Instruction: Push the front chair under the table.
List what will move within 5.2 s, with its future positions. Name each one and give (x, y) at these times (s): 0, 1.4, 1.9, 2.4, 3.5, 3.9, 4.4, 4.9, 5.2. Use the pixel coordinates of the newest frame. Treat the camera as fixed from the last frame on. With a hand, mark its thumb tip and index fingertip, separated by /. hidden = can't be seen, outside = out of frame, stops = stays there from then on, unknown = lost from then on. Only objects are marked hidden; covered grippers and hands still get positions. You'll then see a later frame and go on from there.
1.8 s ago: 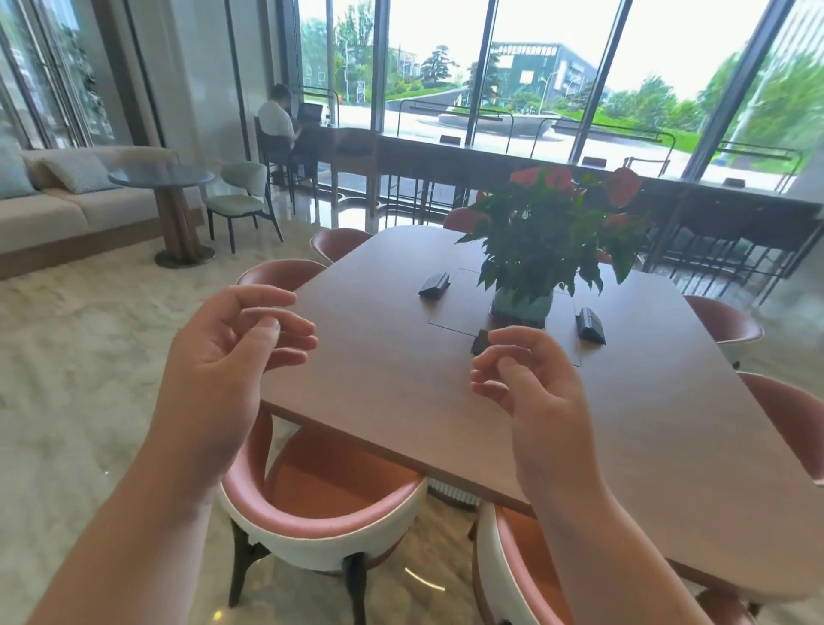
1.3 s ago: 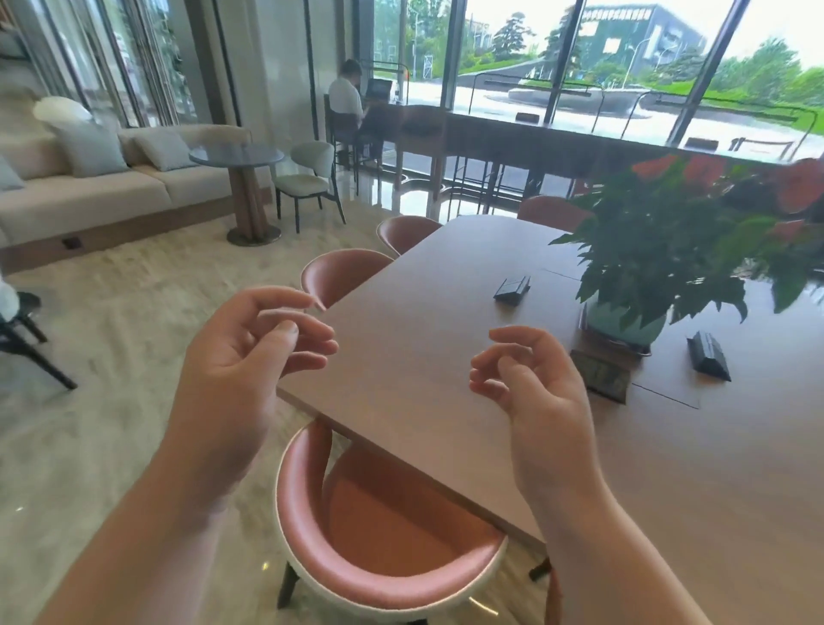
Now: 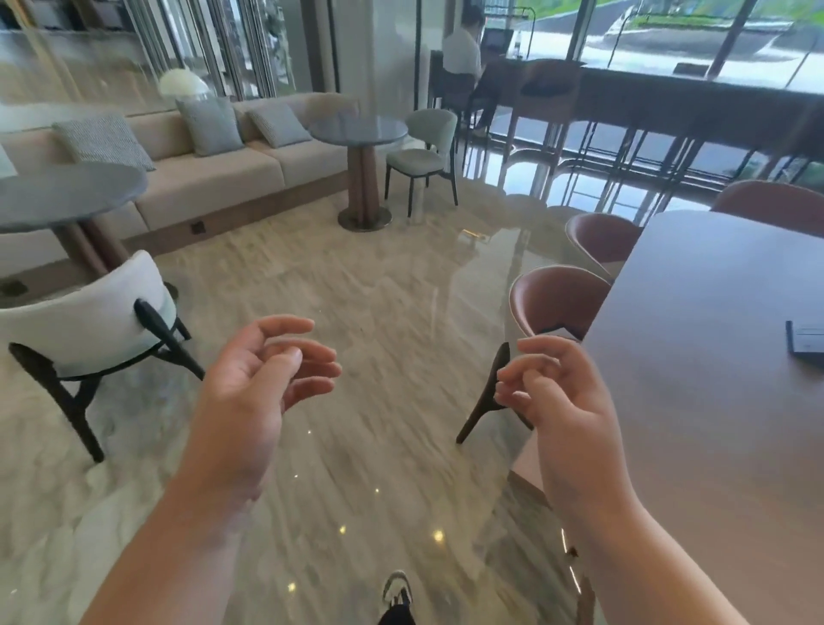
left hand: (290, 353)/(312, 330) (415, 132)/(422, 126) (480, 113)/(487, 107) (517, 101)/(522, 96) (616, 102)/(624, 96) (648, 94)/(655, 91) (709, 97)/(717, 93) (767, 102)/(776, 98) (816, 107)/(823, 102)
right hand: (529, 383)/(516, 352) (470, 150)/(469, 140) (521, 125)/(522, 121) (547, 109)/(549, 106) (644, 104)/(646, 103) (676, 92)/(678, 91) (728, 113)/(731, 108) (787, 113)/(791, 108) (812, 119)/(818, 115)

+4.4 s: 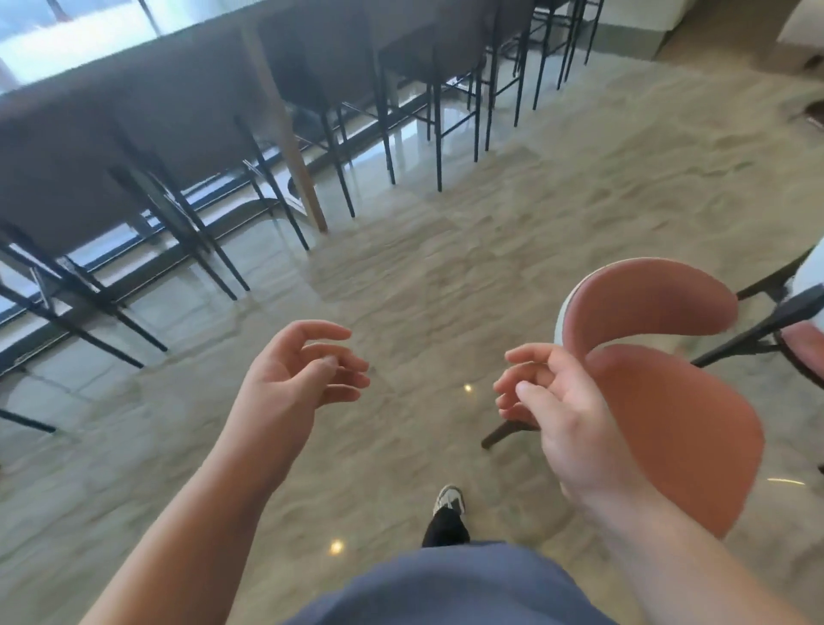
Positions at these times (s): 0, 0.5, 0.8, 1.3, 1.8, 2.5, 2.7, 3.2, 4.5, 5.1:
orange and white curved-back chair: (659, 393) (659, 393) (659, 393) (659, 393) (659, 393) (628, 365) (630, 362) (624, 366) (766, 431) (795, 444)
left hand: (326, 366)/(347, 340) (394, 162)/(413, 143) (463, 98)/(481, 82) (630, 131)/(646, 134) (689, 227)/(697, 234) (697, 306)/(695, 295) (697, 305)/(698, 293) (694, 302)/(698, 301) outside outside
right hand: (525, 389)/(507, 363) (530, 190)/(521, 167) (553, 157)/(551, 136) (656, 245)/(673, 221) (665, 393)/(675, 393) (611, 418)/(593, 432) (610, 419)/(593, 427) (595, 414)/(581, 436) (815, 532)/(810, 556) outside

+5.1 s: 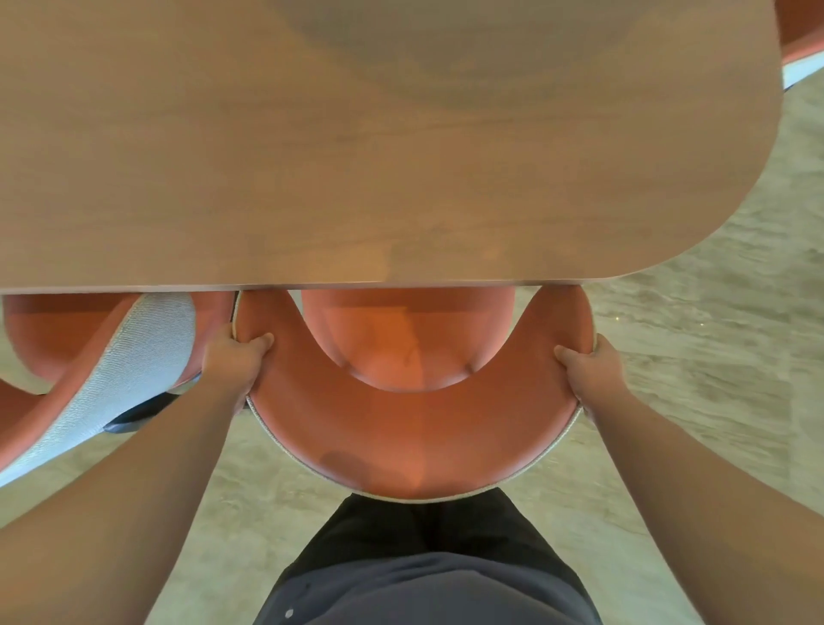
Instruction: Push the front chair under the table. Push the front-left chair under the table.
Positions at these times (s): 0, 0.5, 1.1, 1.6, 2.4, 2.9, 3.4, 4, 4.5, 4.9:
orange and white curved-back chair: (412, 387) (413, 385) (427, 380) (428, 370) (424, 380) (424, 386) (421, 388) (383, 394) (365, 389) (364, 385)
left hand: (272, 334)/(259, 326) (279, 327)/(258, 323) (295, 390)/(253, 379) (282, 432)/(246, 406) (281, 346)/(262, 340) (285, 324)/(260, 319) (264, 335)/(250, 327) (214, 344)/(199, 337) (190, 333)/(175, 330) (189, 327)/(174, 322)
right hand: (556, 348)/(567, 342) (547, 338)/(572, 339) (543, 366)/(581, 362) (563, 392)/(592, 371) (550, 353)/(576, 355) (543, 338)/(565, 335) (551, 347)/(563, 340) (508, 350)/(520, 346) (483, 344)/(495, 340) (475, 334)/(492, 336)

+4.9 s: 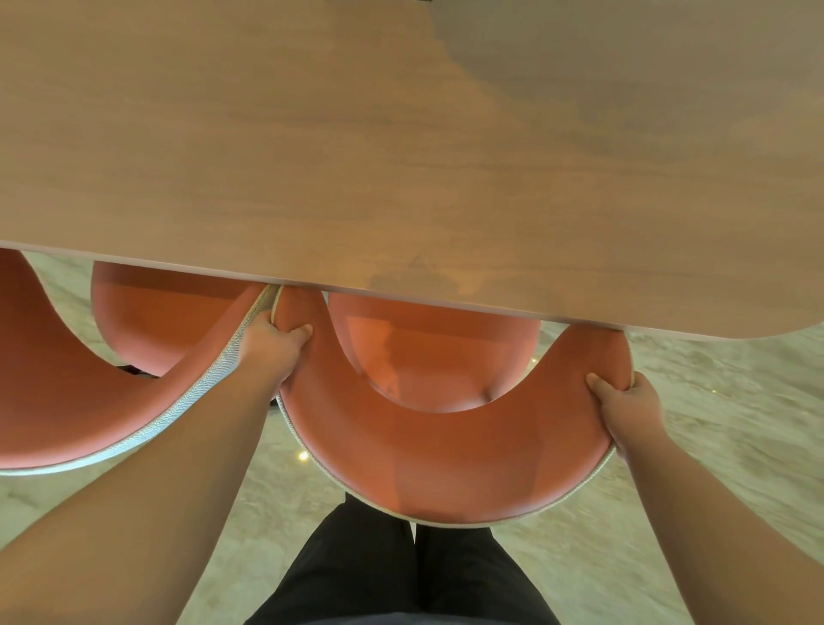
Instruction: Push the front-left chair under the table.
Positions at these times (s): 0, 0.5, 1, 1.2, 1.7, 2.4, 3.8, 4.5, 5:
orange and white curved-back chair: (448, 407) (441, 411) (416, 407) stops
left hand: (307, 324)/(290, 317) (286, 350)/(280, 327) (211, 463)/(226, 445) (145, 602)/(175, 577) unknown
right hand: (589, 375)/(604, 379) (603, 410)/(630, 389) (557, 520)/(549, 482) outside outside unknown

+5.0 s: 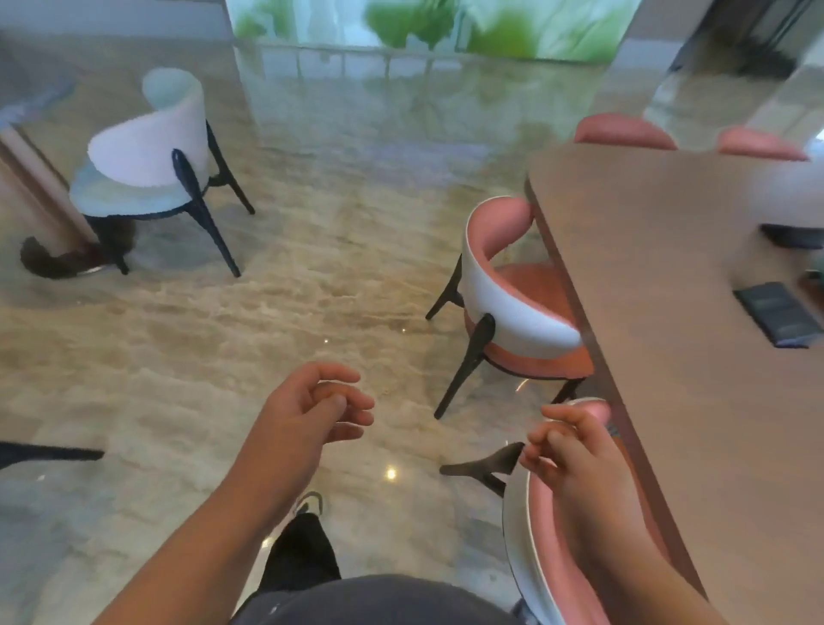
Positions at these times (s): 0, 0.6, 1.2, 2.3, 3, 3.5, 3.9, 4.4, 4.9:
orange and white curved-back chair: (560, 522) (560, 522) (560, 522) (562, 542) (532, 494) (536, 495) (534, 495) (555, 492) (561, 516)
left hand: (330, 399)/(356, 381) (502, 287)/(523, 288) (607, 366)/(625, 375) (590, 426)/(578, 402) (561, 383)/(556, 371) (575, 380)/(568, 364) (579, 382)/(573, 374) (568, 347)/(572, 348) (567, 262)/(577, 266)
right hand: (550, 438)/(540, 415) (637, 518)/(645, 485) outside/(716, 621) outside outside (640, 617)/outside (646, 614)/outside (646, 573)/(675, 603) (611, 383)/(630, 370)

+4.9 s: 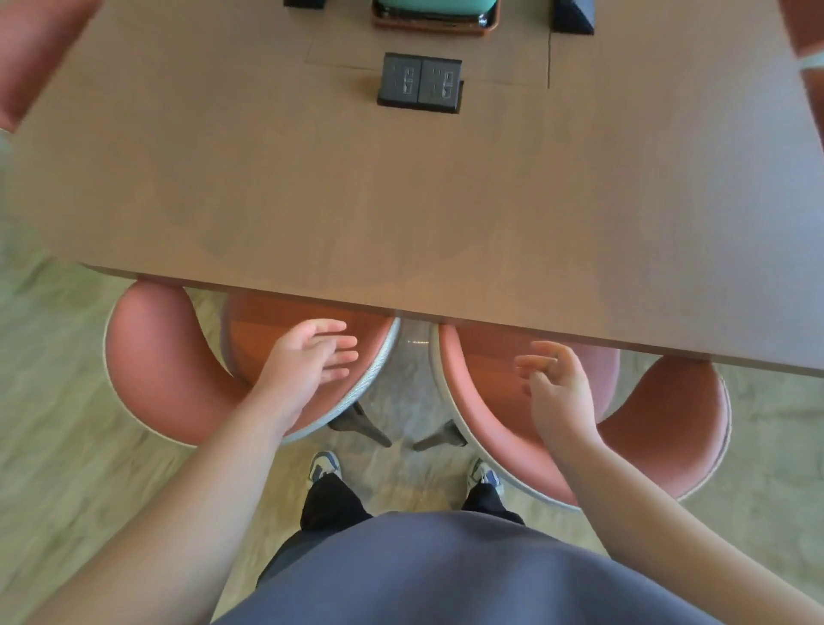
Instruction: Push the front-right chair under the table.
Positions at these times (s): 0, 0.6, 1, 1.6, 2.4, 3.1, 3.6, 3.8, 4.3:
orange and white curved-back chair: (245, 367) (245, 367) (277, 382) (274, 385) (290, 391) (283, 384) (272, 377) stops
left hand: (328, 340)/(341, 329) (137, 329)/(152, 307) (153, 330)/(113, 301) (161, 311)/(126, 307) (178, 318)/(150, 309) (173, 311)/(150, 302) (124, 353)/(132, 335) (89, 380)/(101, 366) outside
right hand: (538, 378)/(531, 349) (359, 366)/(364, 341) (345, 354)/(375, 361) (358, 351)/(374, 353) (392, 360)/(399, 363) (387, 349)/(412, 354) (346, 394)/(364, 373) (327, 419)/(327, 399) outside/(139, 623)

